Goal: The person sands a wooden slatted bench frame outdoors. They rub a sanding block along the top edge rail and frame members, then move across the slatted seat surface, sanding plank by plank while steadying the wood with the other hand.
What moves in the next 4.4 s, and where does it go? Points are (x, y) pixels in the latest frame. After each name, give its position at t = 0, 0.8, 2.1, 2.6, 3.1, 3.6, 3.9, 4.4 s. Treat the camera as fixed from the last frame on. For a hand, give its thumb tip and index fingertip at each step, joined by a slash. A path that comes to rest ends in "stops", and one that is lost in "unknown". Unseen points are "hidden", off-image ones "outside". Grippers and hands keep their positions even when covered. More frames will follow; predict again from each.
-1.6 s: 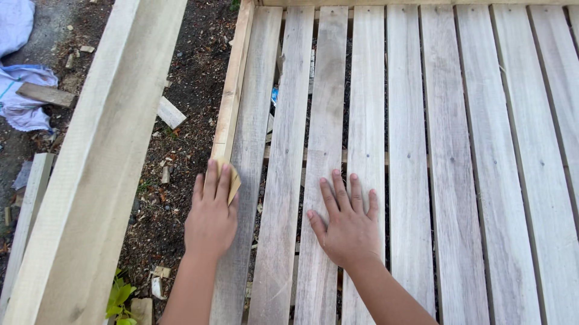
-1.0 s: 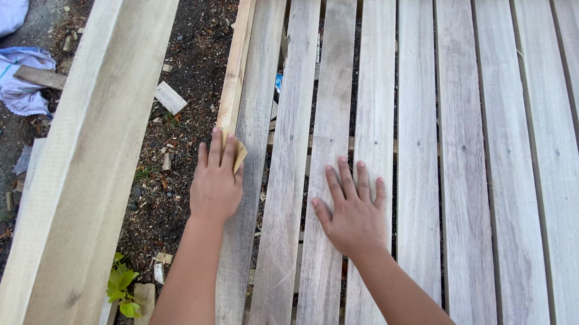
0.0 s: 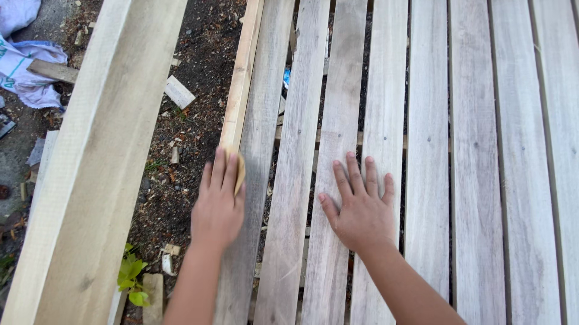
tan sandpaper sheet: (233, 172) (235, 180) (232, 130) (232, 183) (249, 229) (266, 148) (246, 239) (258, 145)
left hand: (240, 185)/(231, 156) (242, 190)/(232, 161) (235, 135)/(221, 121) (244, 189)/(224, 161) (274, 232)/(257, 199) (286, 151)/(275, 124) (272, 241)/(261, 210) (288, 144)/(282, 118)

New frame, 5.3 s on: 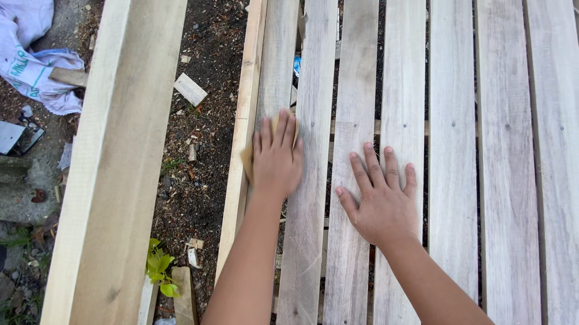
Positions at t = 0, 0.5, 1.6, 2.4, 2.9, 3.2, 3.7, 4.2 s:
tan sandpaper sheet: (270, 143) (266, 138) (271, 123) (266, 146) (263, 183) (266, 167) (265, 191) (251, 241)
left hand: (300, 139)/(291, 112) (298, 132)/(288, 108) (301, 111)/(289, 87) (298, 136)/(287, 109) (295, 164)/(279, 134) (294, 148)/(281, 124) (296, 163)/(270, 140) (286, 221)/(273, 190)

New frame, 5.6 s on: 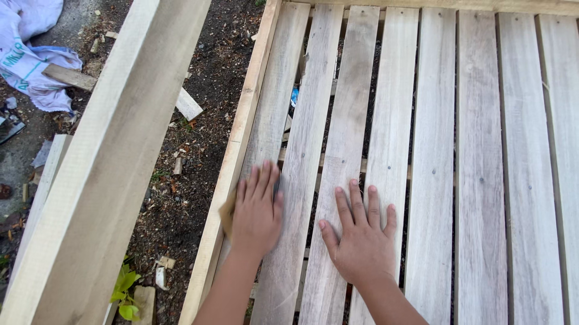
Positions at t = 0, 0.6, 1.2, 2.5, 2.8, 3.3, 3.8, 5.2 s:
tan sandpaper sheet: (244, 206) (255, 164) (237, 244) (243, 208) (233, 253) (248, 190) (246, 200) (227, 281)
left hand: (281, 193)/(271, 166) (293, 149)/(284, 123) (277, 232)/(262, 201) (277, 194)/(269, 165) (273, 236)/(259, 205) (285, 175)/(275, 149) (283, 182)/(273, 155) (268, 268)/(263, 235)

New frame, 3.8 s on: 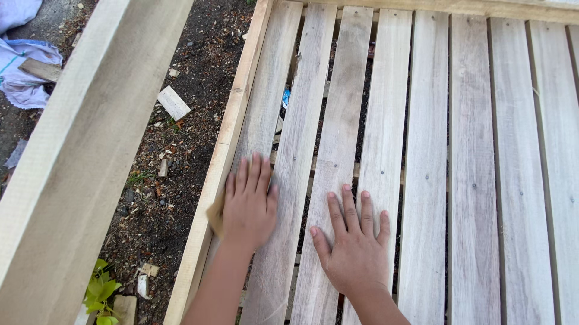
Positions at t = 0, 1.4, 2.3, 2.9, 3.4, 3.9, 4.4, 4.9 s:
tan sandpaper sheet: (235, 204) (214, 290) (212, 288) (238, 187) (244, 209) (245, 192) (244, 205) (228, 274)
left hand: (274, 186)/(263, 158) (257, 275)/(252, 240) (251, 277)/(247, 242) (277, 167)/(266, 140) (269, 241)/(244, 206) (277, 182)/(268, 154) (276, 200)/(273, 173) (261, 274)/(256, 237)

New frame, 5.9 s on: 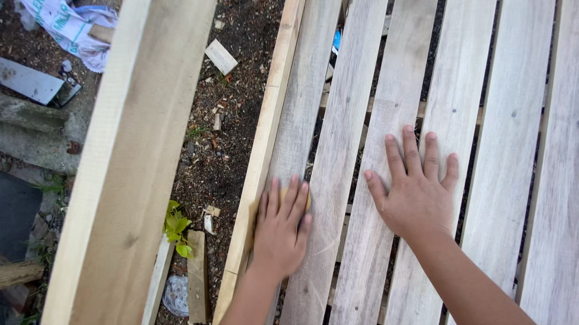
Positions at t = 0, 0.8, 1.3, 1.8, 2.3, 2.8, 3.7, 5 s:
tan sandpaper sheet: (280, 209) (268, 256) (298, 109) (275, 206) (285, 153) (283, 164) (292, 132) (278, 204)
left hand: (308, 213)/(304, 181) (295, 263)/(293, 229) (334, 98)/(328, 71) (308, 203)/(303, 170) (321, 144)/(317, 113) (318, 154)/(313, 124) (325, 125)/(321, 95) (308, 207)/(306, 174)

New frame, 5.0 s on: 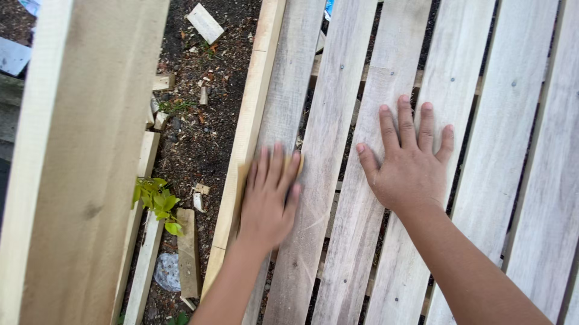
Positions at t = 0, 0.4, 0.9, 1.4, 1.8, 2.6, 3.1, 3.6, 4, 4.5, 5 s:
tan sandpaper sheet: (268, 181) (287, 97) (270, 175) (292, 63) (298, 219) (309, 166) (323, 57) (306, 194) (319, 69) (314, 161) (310, 119)
left hand: (299, 183)/(297, 150) (316, 97)/(312, 64) (299, 182)/(295, 148) (326, 54)/(319, 24) (340, 222)/(340, 185) (353, 174)/(362, 147) (363, 60)/(354, 27) (343, 212)/(330, 174) (355, 74)/(331, 42) (347, 181)/(337, 142) (346, 134)/(327, 100)
right hand: (360, 146)/(385, 108) (360, 147)/(385, 109) (360, 146)/(385, 108) (358, 150)/(383, 110) (370, 145)/(391, 109) (410, 149)/(441, 110) (407, 150)/(437, 111) (407, 146)/(436, 107) (405, 147)/(435, 108) (403, 145)/(433, 105) (401, 147)/(431, 106)

